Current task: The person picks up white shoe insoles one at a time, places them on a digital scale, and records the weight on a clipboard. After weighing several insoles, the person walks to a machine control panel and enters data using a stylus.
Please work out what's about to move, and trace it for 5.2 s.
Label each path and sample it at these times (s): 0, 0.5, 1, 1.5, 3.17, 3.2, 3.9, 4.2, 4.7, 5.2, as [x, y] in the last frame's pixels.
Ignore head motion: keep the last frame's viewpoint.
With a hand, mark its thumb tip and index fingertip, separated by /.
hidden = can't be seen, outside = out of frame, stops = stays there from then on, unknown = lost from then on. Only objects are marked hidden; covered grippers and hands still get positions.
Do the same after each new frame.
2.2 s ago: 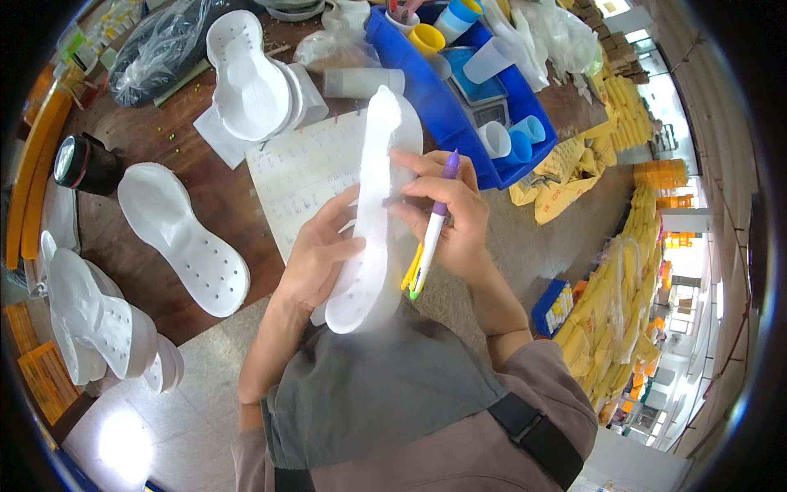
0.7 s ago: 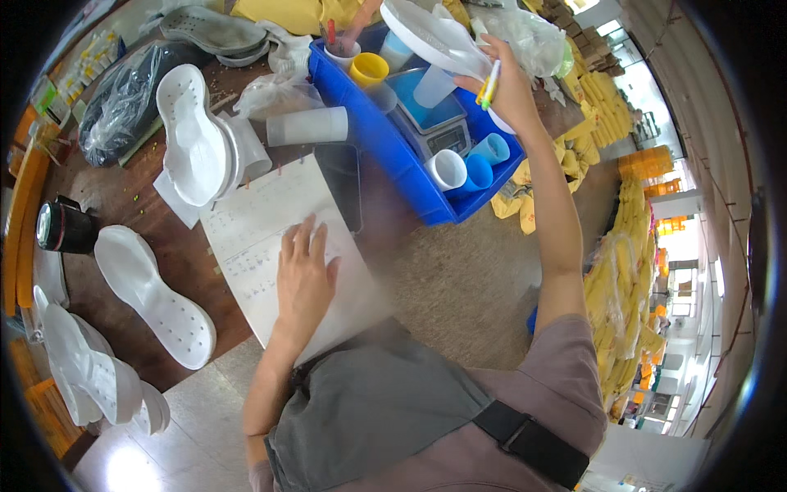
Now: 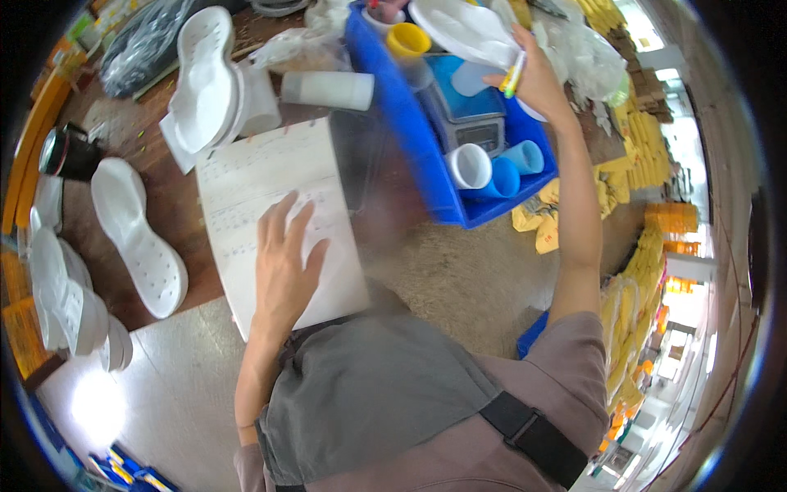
white perforated shoe insole: [473, 37] [469, 39] [470, 38] [479, 22] [470, 37] [471, 37] [461, 37] [461, 37] [250, 156] [194, 238]
white and purple pen with yellow clip: [514, 74] [511, 72] [512, 74] [527, 61] [537, 68] [538, 69] [523, 73] [513, 71] [356, 190] [218, 281]
left hand: [319, 244]/[309, 207] [302, 255]/[294, 218] [301, 259]/[292, 222] [301, 262]/[291, 229] [308, 272]/[300, 272] [307, 273]/[299, 275] [299, 269]/[291, 267] [299, 270]/[290, 268] [322, 256]/[239, 194] [197, 275]/[195, 238]
right hand: [485, 77]/[512, 25] [480, 79]/[517, 25] [479, 82]/[517, 25] [496, 61]/[530, 15] [504, 75]/[535, 19] [504, 74]/[536, 18] [494, 73]/[517, 32] [491, 76]/[507, 36] [309, 232]/[327, 133] [195, 290]/[186, 252]

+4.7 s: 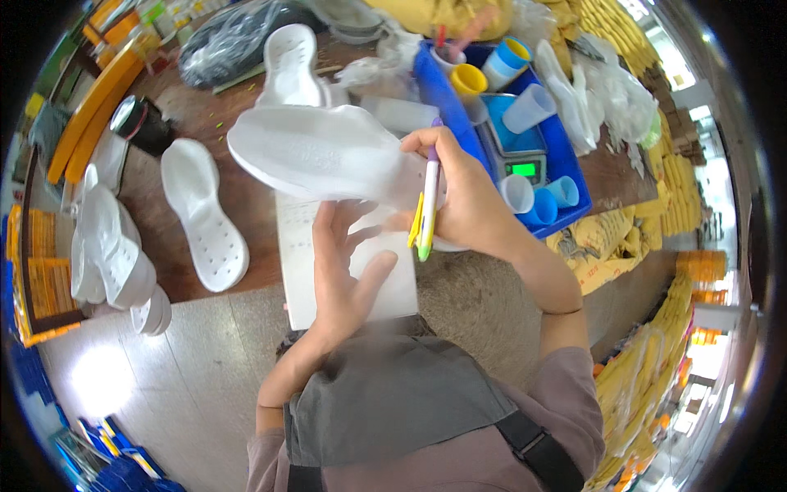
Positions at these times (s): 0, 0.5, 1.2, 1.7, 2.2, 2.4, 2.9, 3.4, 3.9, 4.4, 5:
white perforated shoe insole: [338, 157] [264, 225] [250, 245] [230, 243] [249, 242] [248, 241] [240, 243] [200, 216] [193, 213] stops
white and purple pen with yellow clip: [428, 197] [296, 255] [270, 325] [446, 206] [438, 191] [436, 190] [436, 189] [440, 198] [409, 200] [382, 193] [379, 194]
left hand: [389, 252]/[327, 186] [264, 255]/[265, 224] [234, 264]/[257, 233] [222, 261]/[245, 224] [237, 261]/[263, 230] [235, 263]/[259, 241] [230, 262]/[251, 243] [189, 229]/[178, 207] [324, 238]/[319, 203] [338, 247]/[341, 218] [342, 250]/[340, 221]
right hand: [384, 227]/[409, 148] [267, 263]/[271, 224] [257, 297]/[257, 296] [416, 181]/[409, 184] [402, 172]/[410, 185] [400, 171]/[409, 184] [399, 173]/[409, 185] [409, 170]/[417, 181] [398, 200]/[394, 185] [370, 198]/[360, 179] [373, 201]/[361, 178]

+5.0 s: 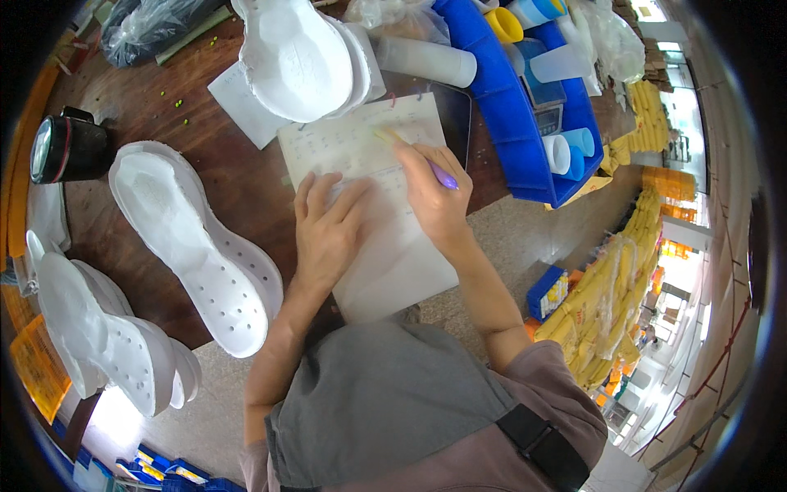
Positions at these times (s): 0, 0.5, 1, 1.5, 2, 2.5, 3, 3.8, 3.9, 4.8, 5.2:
white perforated shoe insole: [293, 55] [293, 55] [293, 55] [293, 55] [293, 55] [293, 55] [293, 55] [293, 55] [259, 15] [118, 377] [456, 316]
white and purple pen with yellow clip: [421, 160] [419, 159] [424, 160] [450, 146] [438, 141] [438, 142] [446, 144] [292, 96] [295, 91] [358, 315] [519, 324]
right hand: [409, 166]/[400, 144] [410, 167]/[398, 147] [409, 165]/[403, 146] [404, 123]/[395, 115] [387, 124]/[401, 137] [386, 123]/[403, 133] [400, 122]/[409, 134] [274, 103]/[279, 58] [297, 81]/[295, 54] [276, 340]/[289, 272] [502, 275]/[510, 273]

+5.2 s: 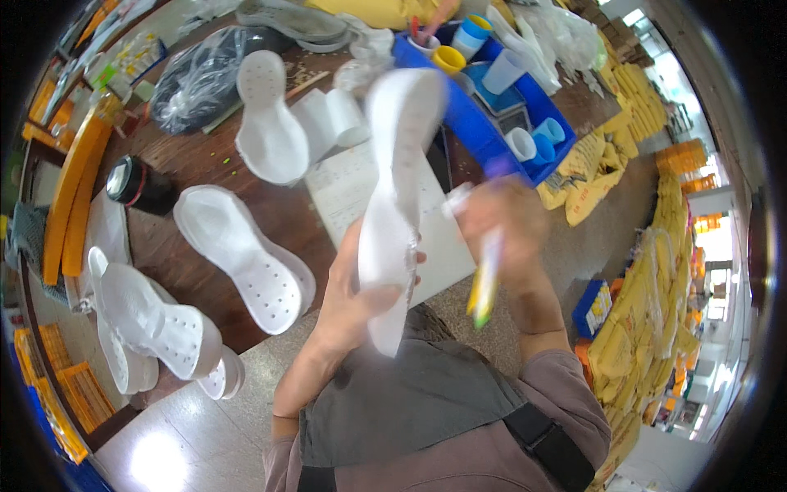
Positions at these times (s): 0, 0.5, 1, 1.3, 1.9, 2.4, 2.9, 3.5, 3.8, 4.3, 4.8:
white perforated shoe insole: [393, 203] [577, 185] [502, 46] [486, 54] [492, 50] [490, 54] [481, 52] [476, 50] [473, 59] [323, 228] [244, 261]
white and purple pen with yellow clip: [488, 252] [595, 233] [526, 57] [509, 58] [527, 54] [525, 53] [506, 51] [506, 56] [510, 64] [538, 149] [438, 160]
left hand: [390, 296]/[386, 214] [524, 293]/[530, 206] [427, 270]/[411, 236] [413, 278]/[392, 254] [401, 229]/[387, 208] [394, 246]/[390, 253] [397, 260]/[388, 250] [399, 265]/[389, 254] [410, 257]/[392, 244] [325, 308]/[288, 289] [239, 334]/[226, 324]
right hand: [456, 213]/[466, 213] [580, 227]/[544, 160] [518, 66]/[517, 41] [510, 71]/[503, 47] [513, 67]/[518, 44] [514, 68]/[512, 42] [502, 73]/[496, 40] [503, 76]/[503, 47] [511, 66]/[504, 49] [498, 143]/[469, 86] [405, 157]/[412, 160]

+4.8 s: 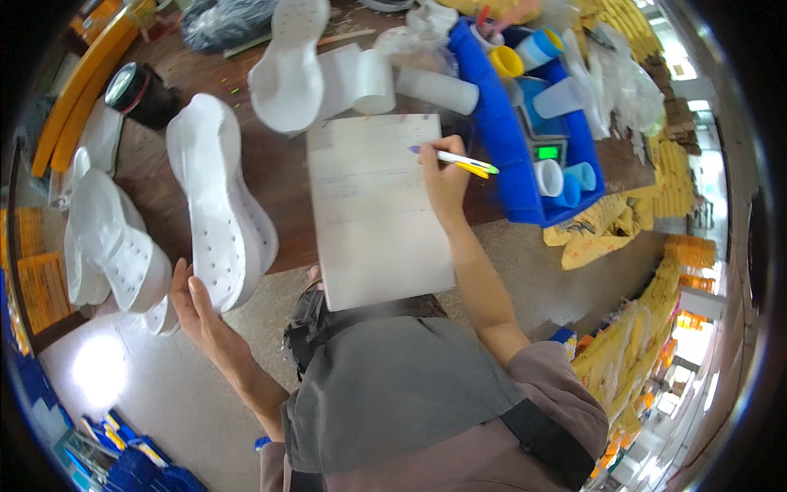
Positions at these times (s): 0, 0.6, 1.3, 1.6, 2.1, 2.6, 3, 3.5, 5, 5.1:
white perforated shoe insole: [289, 64] [289, 64] [289, 64] [289, 64] [289, 64] [289, 64] [291, 78] [402, 28] [563, 74] [562, 78]
white and purple pen with yellow clip: [457, 160] [461, 162] [456, 163] [456, 161] [456, 162] [407, 138] [289, 32] outside [573, 75] [571, 77]
left hand: [187, 278]/[182, 261] [165, 293]/[177, 265] [161, 321]/[170, 279] [162, 325]/[171, 282] [163, 326]/[172, 285] [227, 307]/[235, 304] [281, 300]/[282, 292] [305, 283]/[308, 273] [272, 350]/[263, 349] [273, 348]/[259, 343]
right hand: [423, 144]/[429, 150] [424, 147]/[434, 155] [416, 146]/[430, 161] [417, 146]/[430, 161] [417, 148]/[430, 160] [383, 105]/[382, 99] [259, 49]/[325, 22] outside [564, 82]/[565, 57] [564, 88]/[564, 65]

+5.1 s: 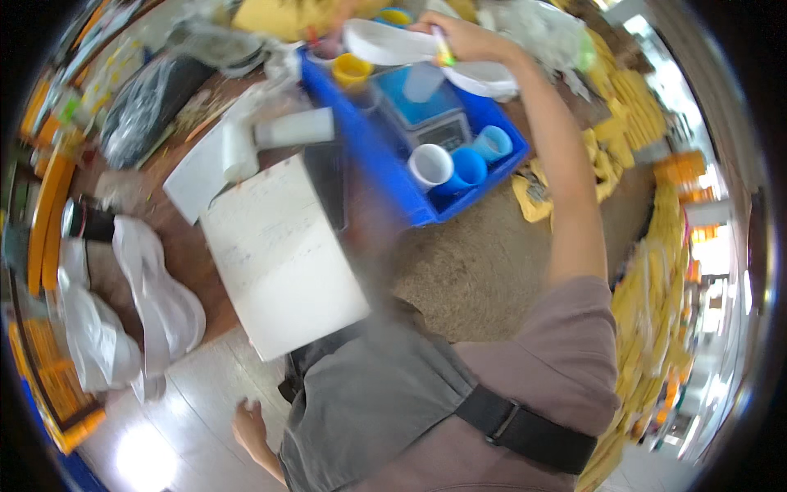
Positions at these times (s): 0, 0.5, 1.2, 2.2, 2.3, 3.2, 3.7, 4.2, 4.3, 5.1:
white perforated shoe insole: [424, 52] [423, 53] [426, 55] [424, 54] [425, 55] [330, 133] [221, 253] [249, 253] [253, 251] [259, 272]
white and purple pen with yellow clip: [441, 46] [450, 46] [442, 48] [444, 51] [445, 52] [369, 119] [269, 260] [259, 251] [263, 247] [288, 252]
left hand: [254, 402]/[243, 400] [239, 324]/[238, 343] [232, 329]/[232, 335] [235, 335]/[232, 336] [236, 335]/[233, 335] [239, 314]/[238, 288] [264, 344]/[245, 302] [274, 348]/[261, 305] [278, 349]/[264, 304] [228, 338]/[278, 313]
right hand: [439, 60]/[426, 37] [437, 65]/[439, 35] [429, 71]/[433, 33] [432, 76]/[435, 34] [434, 77]/[436, 36] [382, 106]/[347, 106] [235, 276]/[252, 250] [222, 270]/[246, 222] [224, 263]/[249, 216] [249, 274]/[269, 240]

